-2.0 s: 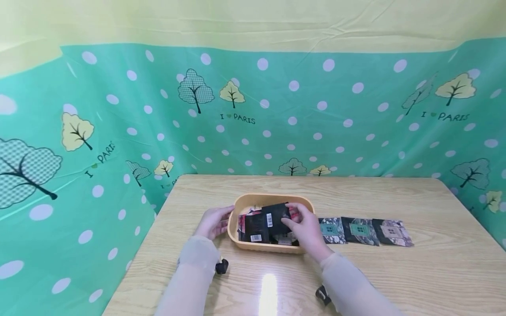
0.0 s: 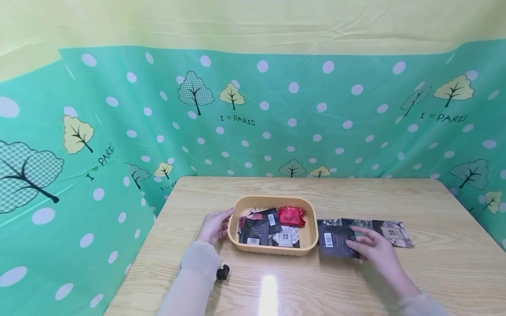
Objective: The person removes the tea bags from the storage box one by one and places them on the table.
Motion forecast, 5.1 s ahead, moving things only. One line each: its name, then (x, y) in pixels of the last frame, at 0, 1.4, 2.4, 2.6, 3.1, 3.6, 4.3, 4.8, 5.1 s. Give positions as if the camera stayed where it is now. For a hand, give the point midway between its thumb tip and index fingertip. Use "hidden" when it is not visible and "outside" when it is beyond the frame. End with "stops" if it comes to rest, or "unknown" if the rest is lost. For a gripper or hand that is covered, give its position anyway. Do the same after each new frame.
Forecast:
black tea bag with barcode: (338, 241) (336, 261) (334, 262) (339, 256) stops
right hand: (349, 236) (344, 259) (343, 252) (339, 244) (319, 227) (294, 226) (285, 239) stops

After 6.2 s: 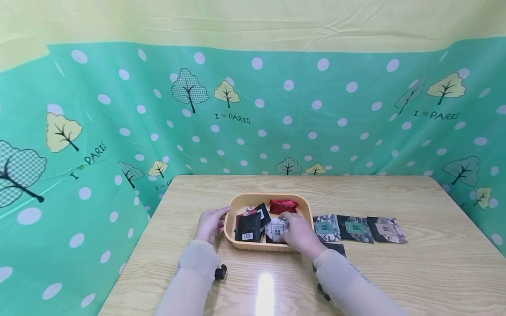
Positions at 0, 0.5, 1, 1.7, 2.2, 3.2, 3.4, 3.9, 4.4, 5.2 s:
white and black patterned tea bag: (277, 231) (278, 229) (279, 225) (285, 217) (301, 221) (343, 239) (351, 245) (363, 255) (362, 257) (364, 250)
right hand: (279, 230) (279, 224) (279, 218) (291, 210) (309, 211) (352, 229) (359, 234) (370, 243) (369, 246) (355, 236)

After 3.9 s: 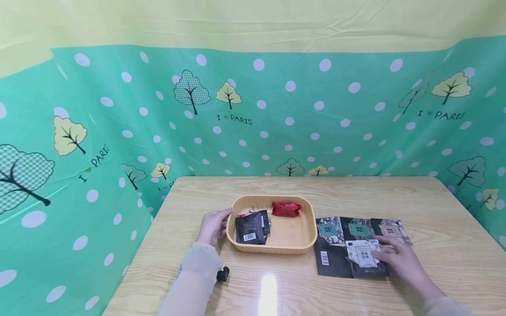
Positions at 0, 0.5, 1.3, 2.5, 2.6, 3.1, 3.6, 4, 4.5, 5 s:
shiny red tea bag: (286, 209) (286, 209) (286, 209) (286, 209) (284, 208) (283, 208) (283, 209) (283, 207) (286, 204) (297, 200)
right hand: (374, 245) (373, 248) (358, 238) (292, 207) (290, 208) (287, 210) (287, 210) (287, 210) (288, 207) (300, 202)

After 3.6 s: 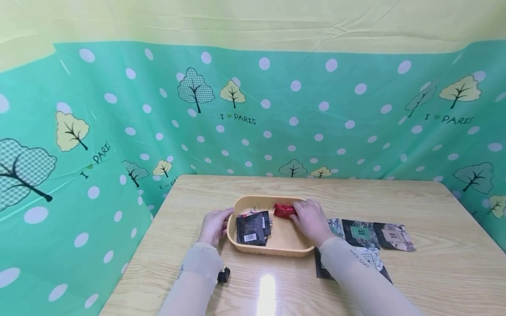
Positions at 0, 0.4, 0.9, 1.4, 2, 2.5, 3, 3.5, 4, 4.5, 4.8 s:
shiny red tea bag: (285, 211) (286, 209) (288, 206) (299, 202) (330, 209) (367, 226) (384, 245) (399, 263) stops
right hand: (289, 212) (289, 212) (290, 209) (302, 204) (335, 213) (375, 232) unknown

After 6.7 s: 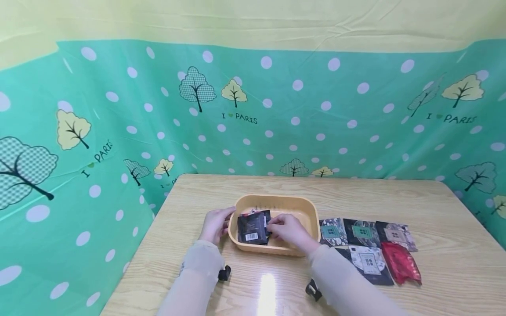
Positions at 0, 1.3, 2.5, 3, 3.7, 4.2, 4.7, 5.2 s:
black tea bag with barcode: (251, 227) (250, 226) (273, 208) (286, 215) (303, 229) (323, 249) (341, 267) (337, 284)
right hand: (265, 228) (255, 231) (280, 215) (295, 222) (313, 237) (334, 260) (354, 279) (351, 295)

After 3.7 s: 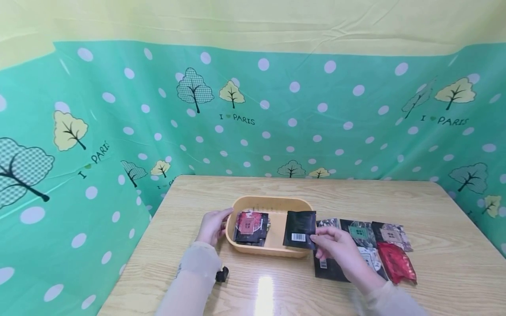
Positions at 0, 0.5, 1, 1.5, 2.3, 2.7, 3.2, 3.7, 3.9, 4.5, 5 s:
black tea bag with barcode: (300, 229) (321, 249) (338, 267) (335, 284) (335, 290) (334, 290) stops
right hand: (310, 237) (331, 260) (351, 279) (348, 295) (351, 306) (351, 306) (352, 307) (348, 294) (342, 282) (311, 242) (285, 228)

